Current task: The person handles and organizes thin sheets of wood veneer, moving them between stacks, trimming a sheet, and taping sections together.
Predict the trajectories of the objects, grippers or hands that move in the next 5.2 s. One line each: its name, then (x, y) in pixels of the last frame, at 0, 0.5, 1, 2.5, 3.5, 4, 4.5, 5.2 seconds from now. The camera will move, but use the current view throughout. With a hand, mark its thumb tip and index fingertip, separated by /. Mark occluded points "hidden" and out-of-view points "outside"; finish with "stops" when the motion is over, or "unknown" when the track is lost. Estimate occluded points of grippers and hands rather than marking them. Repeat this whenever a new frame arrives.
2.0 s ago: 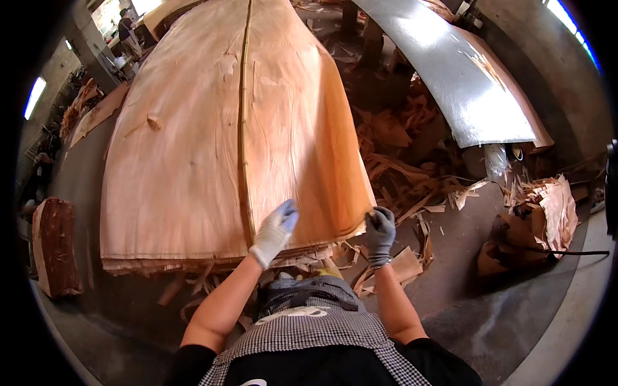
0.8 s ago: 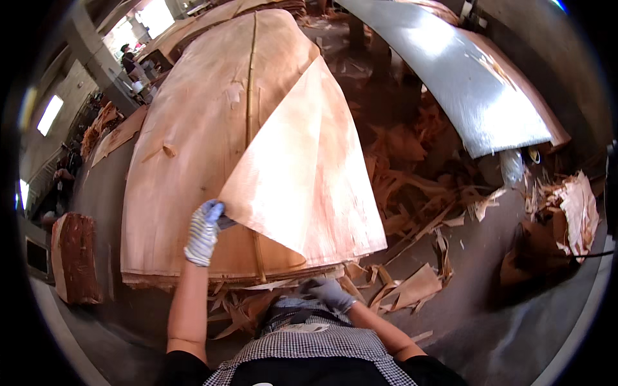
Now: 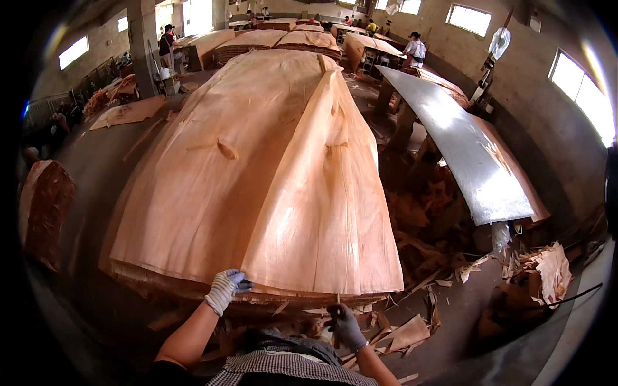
large thin wood veneer sheet: (270, 169) (248, 169) (236, 171) (322, 196) (490, 185) (504, 179) (499, 167) (487, 160)
long bamboo stick: (338, 301) (333, 301) (292, 302) (443, 343) hidden hidden (532, 231) (519, 218)
left hand: (242, 274)/(242, 272) (260, 290)/(263, 291) (256, 307)/(261, 315) (277, 292)/(277, 284) (463, 245)/(451, 242) (487, 227)/(480, 228) (479, 214)/(472, 215) (496, 202)/(493, 196)
right hand: (335, 319)/(334, 311) (330, 321)/(329, 320) (287, 324)/(287, 324) (443, 314)/(441, 316) (526, 253)/(525, 251) (532, 231)/(531, 230) (526, 210)/(525, 210) (514, 192)/(512, 189)

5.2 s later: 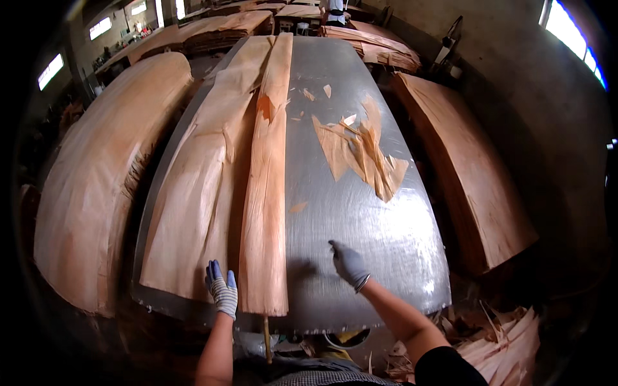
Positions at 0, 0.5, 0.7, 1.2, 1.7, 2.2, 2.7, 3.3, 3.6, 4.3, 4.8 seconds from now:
large thin wood veneer sheet: (227, 174) (231, 167) (227, 169) (231, 175) (213, 188) (196, 190) (232, 170) (277, 174) (274, 179) (269, 176) (262, 182)
long bamboo stick: (267, 338) (267, 338) (267, 338) (267, 338) (267, 338) (265, 237) (341, 210) hidden hidden (428, 269) (404, 327)
left hand: (229, 274)/(214, 262) (235, 283)/(212, 269) (233, 286)/(210, 271) (237, 280)/(212, 267) (234, 276)/(220, 264) (172, 286)/(186, 283) (175, 276)/(184, 273) (179, 295)/(181, 295) (183, 300)/(185, 300) (184, 299)/(189, 299) (233, 310)/(235, 307)
right hand: (332, 254)/(330, 243) (306, 177)/(306, 166) (353, 169)/(352, 158) (463, 292)/(464, 294) (329, 333)/(330, 330) (287, 315)/(291, 300) (375, 308)/(382, 303) (428, 300)/(430, 297) (428, 301)/(430, 298) (435, 299)/(438, 298) (409, 373)/(412, 373)

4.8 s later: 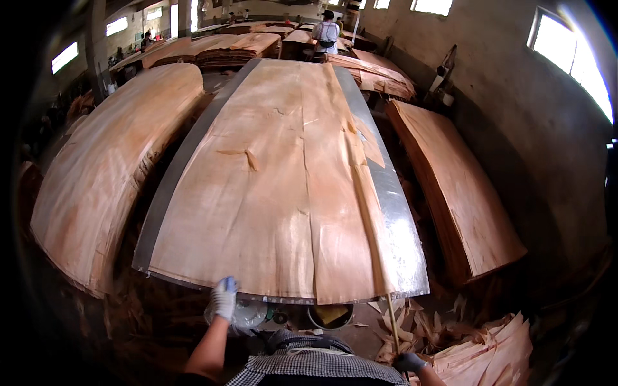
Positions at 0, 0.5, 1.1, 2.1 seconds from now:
large thin wood veneer sheet: (275, 174) (307, 175) (325, 179) (289, 182)
long bamboo stick: (392, 318) (406, 295) (425, 215) (341, 208)
left hand: (236, 280)/(237, 279) (287, 292)/(279, 273) (287, 293)/(280, 273) (195, 272)/(180, 260)
right hand: (397, 365)/(400, 366) (401, 302)/(401, 304) (440, 332)/(441, 335) (356, 326)/(352, 330)

